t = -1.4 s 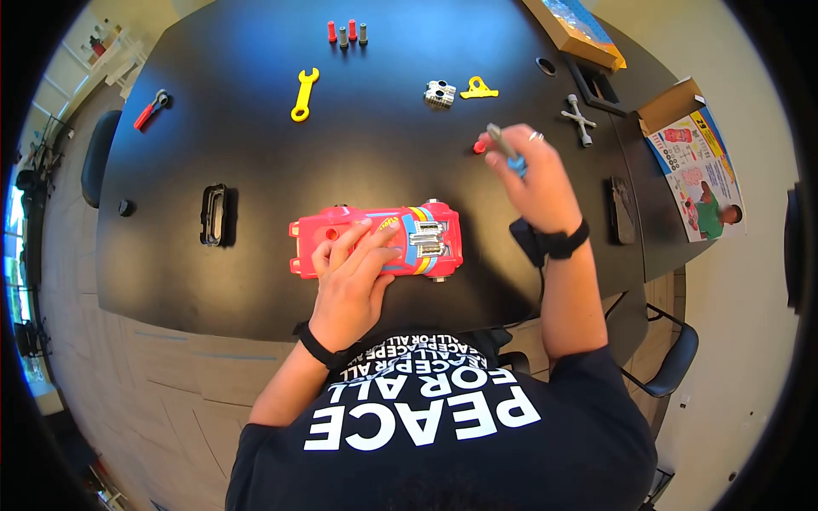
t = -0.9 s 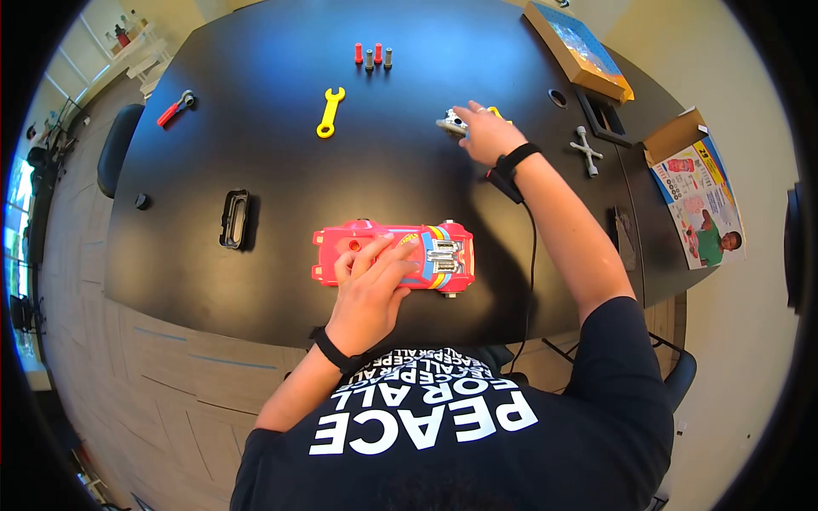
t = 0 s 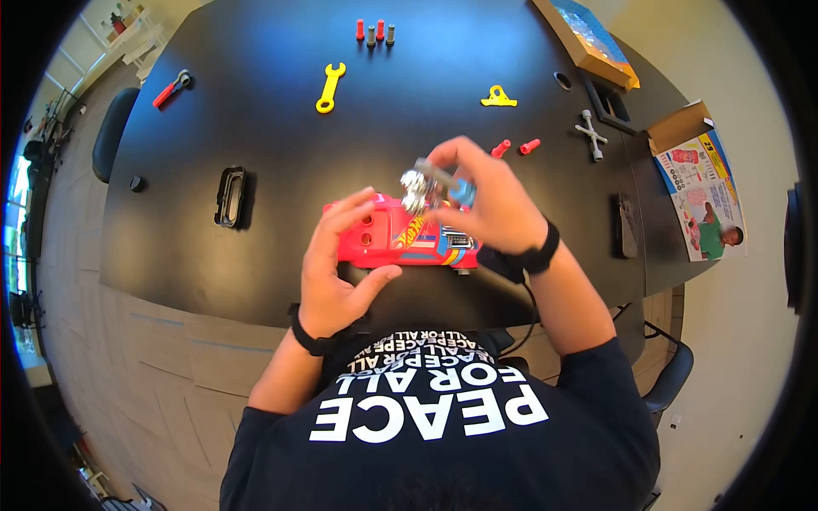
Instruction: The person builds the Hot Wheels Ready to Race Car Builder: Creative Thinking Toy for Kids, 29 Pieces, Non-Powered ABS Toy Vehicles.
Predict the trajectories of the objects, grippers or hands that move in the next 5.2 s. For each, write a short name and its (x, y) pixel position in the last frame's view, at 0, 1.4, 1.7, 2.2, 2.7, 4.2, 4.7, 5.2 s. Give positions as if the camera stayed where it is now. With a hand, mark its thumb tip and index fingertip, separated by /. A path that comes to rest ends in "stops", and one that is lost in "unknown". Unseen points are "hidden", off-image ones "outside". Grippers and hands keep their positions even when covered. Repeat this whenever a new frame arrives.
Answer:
red toy car: (403, 235) (423, 233) (427, 229) (429, 234) (438, 233) (434, 231) (429, 235) (430, 239)
blue-handled screwdriver: (447, 183) (519, 172) (440, 272) (555, 178) (543, 158) (476, 242) (436, 189) (411, 196)
silver toy engine piece: (419, 189) (389, 230) (392, 222) (393, 228) (402, 230) stops
red toy screw: (501, 148) (493, 176) (416, 292) (387, 209) hidden (402, 216) (402, 216) hidden
red toy screw: (529, 147) (529, 147) (529, 147) (529, 147) (528, 147) (401, 237) stops
left hand: (396, 262)/(379, 210) (381, 246)/(384, 207) (402, 284)/(416, 246) (382, 213)/(396, 192) (394, 239)/(410, 199) (397, 255)/(401, 223) (404, 198)/(407, 182) (405, 220)/(415, 209)
right hand: (432, 212)/(436, 164) (486, 183)/(478, 161) (418, 293)/(396, 286) (524, 177)/(520, 162) (537, 163)/(541, 141) (465, 253)/(466, 214) (445, 195)/(435, 164) (415, 200)/(413, 181)

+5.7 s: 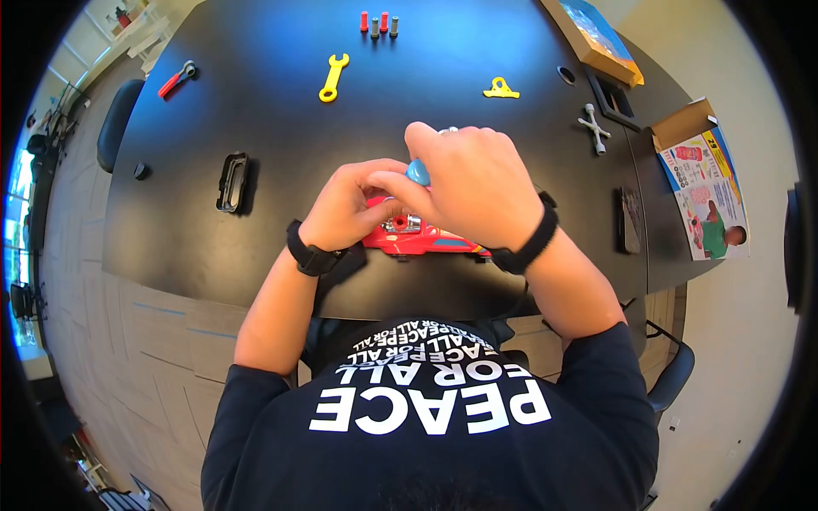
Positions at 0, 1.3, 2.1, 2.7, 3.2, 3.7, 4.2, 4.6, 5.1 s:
red toy car: (428, 233) (424, 238) (423, 238) (406, 248) (406, 251) (413, 235) (437, 233) (437, 214) (429, 164)
blue-handled screwdriver: (417, 174) hidden (414, 222) (408, 205) (405, 217) (406, 223) (538, 208) (504, 238) (523, 176)
silver toy engine piece: (403, 221) (405, 227) (393, 224) hidden hidden hidden (404, 229) (403, 207) (393, 153)
red toy screw: (401, 221) (401, 221) (401, 221) (401, 221) (401, 221) (401, 221) (401, 221) (395, 186) (391, 159)
left hand: (400, 197)/(419, 181) (404, 206)/(420, 205) (408, 240)/(403, 207) (394, 219)/(405, 188) (397, 236)/(415, 217) (399, 237)/(415, 226) (401, 264)/(415, 194) (390, 247)/(412, 186) (372, 183)/(376, 118)
right hand: (390, 188)/(423, 156) (413, 190)/(423, 168) (431, 228)/(426, 203) (391, 223)/(410, 183) (389, 243)/(421, 203) (406, 236)/(412, 202) (520, 208)/(523, 188) (492, 242)/(498, 209) (507, 168)/(517, 143)

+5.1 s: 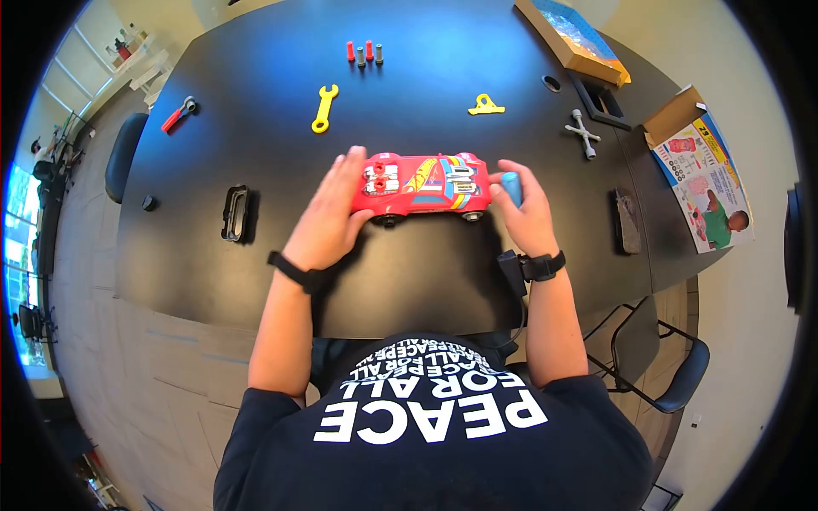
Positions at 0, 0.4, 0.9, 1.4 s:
blue-handled screwdriver: (509, 189) (516, 212) (507, 212) (507, 212)
left hand: (364, 207)/(361, 146) (327, 274)/(330, 233) (305, 263)/(278, 219) (249, 224)/(230, 200)
right hand: (493, 183)/(501, 157) (510, 185)/(518, 176) (539, 179)/(537, 175) (546, 229)/(536, 221)

